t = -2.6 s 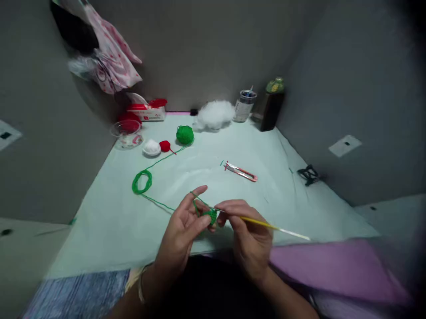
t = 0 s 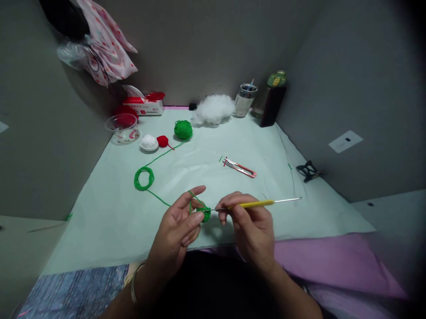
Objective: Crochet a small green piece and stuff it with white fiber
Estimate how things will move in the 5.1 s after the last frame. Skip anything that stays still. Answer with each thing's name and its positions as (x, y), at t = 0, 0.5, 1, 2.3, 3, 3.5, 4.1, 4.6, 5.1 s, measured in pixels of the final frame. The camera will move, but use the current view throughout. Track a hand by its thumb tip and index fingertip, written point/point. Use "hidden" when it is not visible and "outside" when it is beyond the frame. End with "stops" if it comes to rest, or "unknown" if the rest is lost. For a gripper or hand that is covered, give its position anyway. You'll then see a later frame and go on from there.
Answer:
yellow-handled crochet hook: (256, 204) (245, 209) (249, 243) (245, 197) (261, 213) (256, 224) (249, 196) (240, 246) (231, 243)
left hand: (206, 209)/(203, 188) (211, 213)/(207, 188) (208, 213)/(199, 190) (207, 214)/(206, 193) (208, 211)/(207, 192) (205, 206)/(209, 196) (207, 210)/(206, 193) (208, 211)/(207, 189) (207, 208)/(204, 187)
right hand: (235, 205)/(226, 206) (220, 210)/(214, 209) (217, 224)/(205, 218) (228, 199)/(221, 202) (234, 211)/(225, 210) (226, 216)/(219, 208) (230, 199)/(221, 203) (215, 223)/(205, 215) (211, 222)/(202, 213)

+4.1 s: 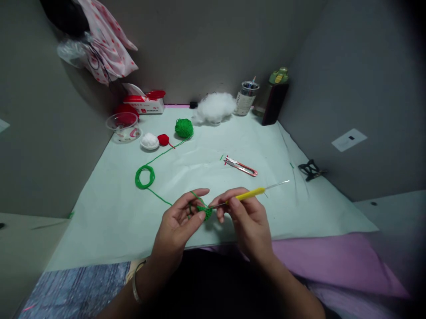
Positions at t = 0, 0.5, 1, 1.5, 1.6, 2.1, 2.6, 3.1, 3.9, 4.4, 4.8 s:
yellow-handled crochet hook: (249, 194) (240, 245) (231, 241) (241, 204) (242, 201) (248, 194) (242, 210) (252, 222) (246, 199) (249, 203) (250, 190)
small green crochet piece: (206, 213) (207, 214) (203, 212) (208, 215) (209, 211) (219, 212) (204, 222) (211, 215) (206, 217) (212, 211) (211, 211)
left hand: (207, 208)/(206, 191) (208, 209)/(207, 188) (207, 207)/(204, 185) (212, 211)/(211, 196) (208, 209)/(209, 196) (141, 178)/(141, 177) (148, 183)/(191, 208) (214, 211)/(213, 185) (210, 211)/(215, 182) (215, 210)/(213, 186) (211, 205)/(209, 187)
right hand: (230, 197)/(221, 202) (214, 222)/(205, 213) (211, 220)/(201, 212) (219, 204)/(212, 204) (221, 202)/(215, 201) (231, 195)/(225, 198) (220, 210)/(211, 211) (221, 212)/(215, 208) (229, 199)/(222, 200) (225, 202)/(218, 203) (234, 190)/(227, 197)

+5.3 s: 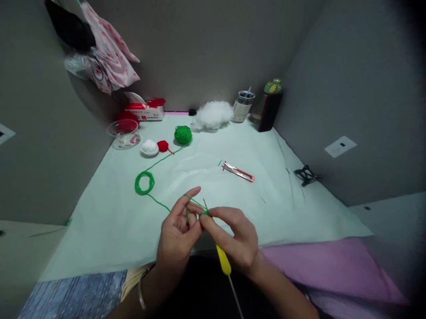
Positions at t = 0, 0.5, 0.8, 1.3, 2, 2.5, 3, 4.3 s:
yellow-handled crochet hook: (223, 259) (251, 205) (253, 202) (260, 206) (245, 210) (249, 205) (246, 203) (225, 249)
left hand: (209, 214)/(199, 189) (211, 215)/(209, 193) (209, 215)/(205, 195) (208, 211)/(206, 195) (209, 211)/(206, 192) (211, 215)/(210, 190) (211, 213)/(211, 196) (209, 210)/(208, 190)
right hand: (211, 230)/(198, 226) (227, 205)/(218, 206) (233, 206)/(222, 208) (236, 206)/(226, 208) (223, 208)/(216, 211) (228, 204)/(220, 206) (225, 205)/(217, 207) (212, 226)/(202, 214)

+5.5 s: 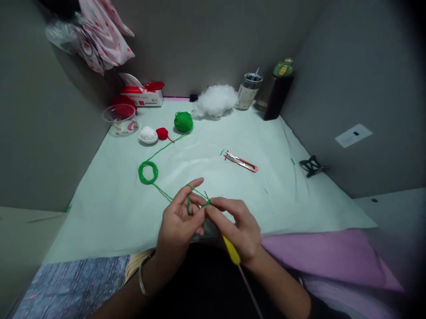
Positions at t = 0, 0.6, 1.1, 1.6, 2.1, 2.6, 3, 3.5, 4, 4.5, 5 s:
yellow-handled crochet hook: (231, 250) (252, 206) (248, 196) (256, 193) (258, 194) (257, 193) (256, 192) (254, 192) (245, 205) (250, 191) (228, 247)
small green crochet piece: (207, 204) (208, 206) (210, 210) (207, 207) (207, 208) (207, 209) (208, 210) (208, 212) (211, 213) (208, 208) (205, 208)
left hand: (210, 205)/(202, 180) (214, 204)/(206, 179) (216, 209)/(212, 184) (207, 200)/(206, 187) (208, 201)/(208, 189) (208, 200)/(204, 201) (208, 202)/(204, 204) (212, 206)/(201, 177) (215, 209)/(196, 173) stops
right hand: (211, 217)/(201, 209) (226, 202)/(216, 201) (228, 197)/(216, 200) (236, 191)/(224, 192) (237, 193)/(224, 196) (235, 193)/(224, 196) (236, 194)/(224, 198) (235, 194)/(226, 201) (222, 203)/(212, 203) (232, 191)/(223, 197) (210, 222)/(199, 213)

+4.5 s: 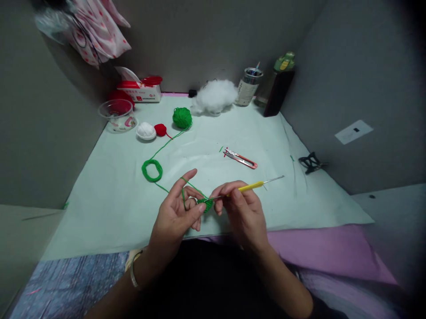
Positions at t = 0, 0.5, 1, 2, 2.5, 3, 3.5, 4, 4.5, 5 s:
yellow-handled crochet hook: (250, 187) (227, 243) (250, 208) (239, 234) (241, 196) (240, 216) (240, 224) (247, 202) (251, 189) (259, 191)
left hand: (208, 201)/(195, 170) (211, 205)/(192, 171) (211, 201)/(203, 176) (212, 198)/(210, 180) (214, 200)/(205, 176) (211, 198)/(209, 179) (211, 200)/(212, 182) (209, 199)/(201, 176) (212, 200)/(211, 187) (211, 198)/(209, 192)
right hand: (232, 187)/(222, 194) (209, 218)/(198, 209) (220, 201)/(209, 199) (215, 210)/(208, 199) (217, 193)/(209, 192) (213, 205)/(206, 196) (217, 207)/(207, 200) (221, 200)/(212, 198) (231, 187)/(224, 190) (238, 189)/(230, 189)

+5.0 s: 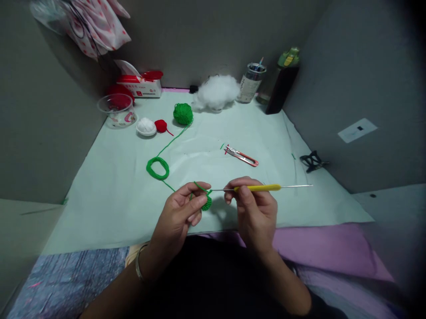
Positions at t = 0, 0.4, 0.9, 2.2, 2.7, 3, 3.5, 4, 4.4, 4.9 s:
yellow-handled crochet hook: (261, 188) (268, 201) (266, 200) (254, 188) (252, 187) (245, 191) (250, 183) (258, 197) (247, 245) (257, 211)
left hand: (212, 195)/(210, 188) (209, 194)/(208, 190) (211, 195)/(207, 193) (209, 196)/(204, 171) (210, 195)/(206, 173) (215, 200)/(208, 172) (210, 199)/(207, 176) (209, 198)/(205, 178) (207, 199)/(204, 177) (213, 205)/(209, 182)
right hand: (240, 186)/(231, 186) (239, 194)/(229, 193) (236, 195)/(226, 194) (231, 191)/(220, 192) (231, 186)/(222, 186) (221, 192)/(214, 192) (230, 185)/(224, 187) (230, 197)/(221, 196) (215, 217)/(207, 211) (226, 200)/(219, 196)

